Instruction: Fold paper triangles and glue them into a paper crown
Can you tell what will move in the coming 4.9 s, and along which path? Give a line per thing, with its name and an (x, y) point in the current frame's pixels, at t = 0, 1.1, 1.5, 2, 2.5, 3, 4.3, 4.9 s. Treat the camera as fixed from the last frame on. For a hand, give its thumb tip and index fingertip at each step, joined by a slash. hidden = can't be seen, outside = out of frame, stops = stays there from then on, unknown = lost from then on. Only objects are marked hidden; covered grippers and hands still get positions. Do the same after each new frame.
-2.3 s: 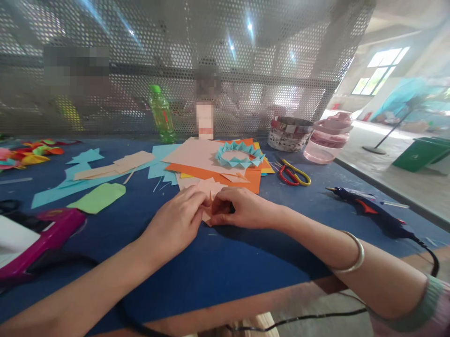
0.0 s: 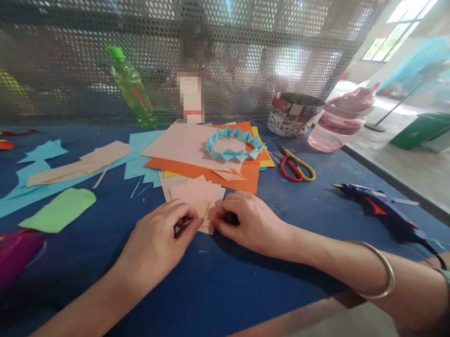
left hand: (201, 218)/(194, 225) (199, 219)/(191, 227) (193, 217)/(186, 216) (177, 219)/(183, 221) (186, 248)/(206, 228) (176, 254)/(192, 237) (182, 243)/(203, 225) (181, 240)/(217, 221)
right hand: (220, 221)/(224, 226) (214, 223)/(227, 217) (215, 222)/(228, 216) (216, 223)/(228, 216) (214, 222)/(225, 212) (219, 214)/(218, 207) (219, 212)/(208, 213) (227, 213)/(210, 206)

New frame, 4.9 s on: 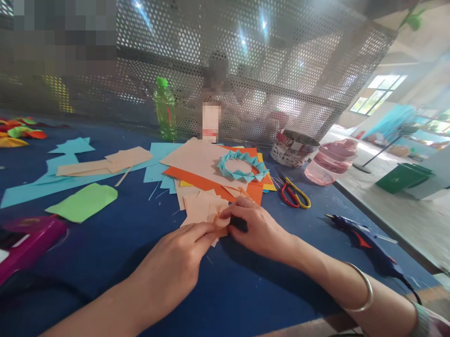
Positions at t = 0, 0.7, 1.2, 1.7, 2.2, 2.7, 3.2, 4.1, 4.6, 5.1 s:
left hand: (195, 243)/(228, 231) (195, 230)/(217, 242) (195, 232)/(219, 242) (193, 232)/(219, 235) (195, 235)/(219, 242) (196, 237)/(219, 242) (197, 237)/(219, 241) (194, 239)/(218, 244) (192, 237)/(211, 250) (204, 219)/(209, 207)
right hand: (235, 226)/(221, 217) (226, 233)/(222, 236) (222, 226)/(225, 230) (222, 226)/(224, 228) (222, 225)/(221, 226) (223, 224)/(224, 216) (221, 222)/(229, 210) (215, 223)/(228, 207) (222, 217)/(229, 208) (225, 219)/(224, 199)

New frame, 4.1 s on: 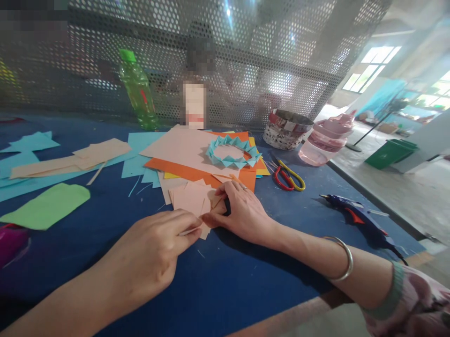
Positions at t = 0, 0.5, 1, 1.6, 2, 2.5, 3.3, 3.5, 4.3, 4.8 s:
folded peach paper piece: (209, 214) (209, 213) (203, 211) (201, 210) (207, 208) (206, 215) (200, 223) (197, 226) (191, 226) (192, 225)
left hand: (180, 235)/(209, 237) (177, 233)/(202, 244) (190, 213)/(195, 199) (202, 218)/(199, 211) (182, 219)/(208, 207) (191, 225)/(203, 229) (191, 229)/(196, 237) (186, 237)/(198, 241) (176, 241)/(194, 240) (179, 238)/(195, 237)
right hand: (205, 215)/(218, 196) (213, 208)/(220, 198) (215, 211)/(212, 189) (202, 225)/(203, 196) (209, 222)/(207, 194) (215, 220)/(206, 210) (202, 236)/(205, 236) (201, 234)/(202, 236) (202, 226)/(210, 231) (201, 226)/(212, 229)

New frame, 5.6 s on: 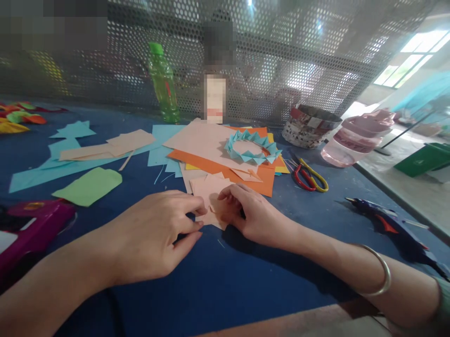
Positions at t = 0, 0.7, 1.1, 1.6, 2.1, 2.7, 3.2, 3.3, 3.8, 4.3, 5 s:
folded peach paper piece: (213, 214) (223, 211) (220, 217) (218, 219) (221, 221) (223, 217) (221, 214) (221, 214) (218, 210) stops
right hand: (230, 216)/(222, 204) (231, 214)/(223, 200) (236, 214)/(222, 196) (232, 213)/(224, 195) (227, 216)/(224, 195) (233, 207)/(226, 193) (223, 217)/(227, 214) (223, 217)/(228, 215) (226, 213)/(231, 216) (226, 210)/(227, 214) (230, 211)/(229, 206)

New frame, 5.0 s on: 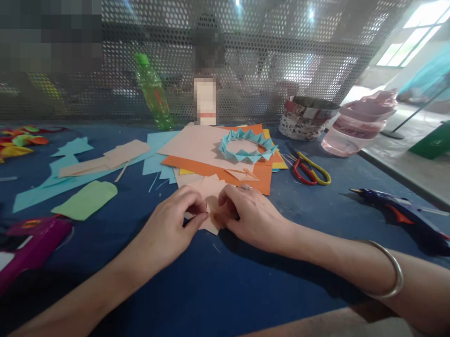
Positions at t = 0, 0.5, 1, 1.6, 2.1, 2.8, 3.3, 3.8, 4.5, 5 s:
folded peach paper piece: (213, 213) (215, 215) (212, 220) (214, 219) (211, 216) (212, 217) (203, 213) (205, 214) (204, 216) (212, 212)
left hand: (206, 211)/(203, 216) (202, 215)/(212, 220) (193, 233)/(209, 224) (190, 233)/(209, 225) (184, 227)/(203, 217) (187, 211)/(214, 216) (180, 209)/(202, 201) (192, 211)/(199, 204) (203, 218)/(211, 212) (215, 209)/(215, 209)
right hand: (225, 214)/(224, 209) (226, 213)/(219, 215) (227, 232)/(225, 233) (228, 230)/(225, 232) (227, 230)/(231, 234) (228, 228)/(229, 230) (230, 226)/(231, 230) (234, 229)/(229, 231) (223, 231)/(227, 231) (223, 219)/(226, 226)

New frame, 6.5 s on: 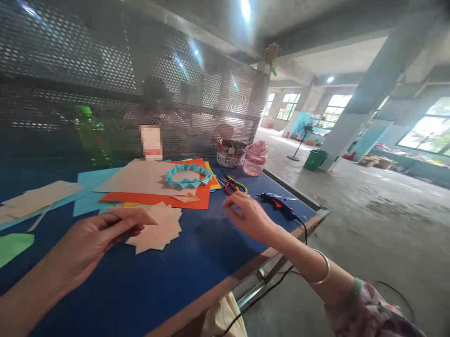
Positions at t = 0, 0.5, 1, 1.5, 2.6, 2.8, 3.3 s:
folded peach paper piece: (139, 217) (137, 215) (138, 214) (127, 218) stops
dark blue hot glue gun: (280, 204) (279, 201) (283, 198) (256, 194) (175, 223) stops
left hand: (149, 218)/(147, 218) (145, 218)/(147, 216) (143, 219)/(145, 217) (137, 214)/(138, 219) (134, 213)/(134, 227) stops
right hand: (230, 208)/(227, 210) (275, 201)/(288, 213) (280, 200)/(283, 206) (254, 189)/(248, 195) (170, 230)/(178, 231) stops

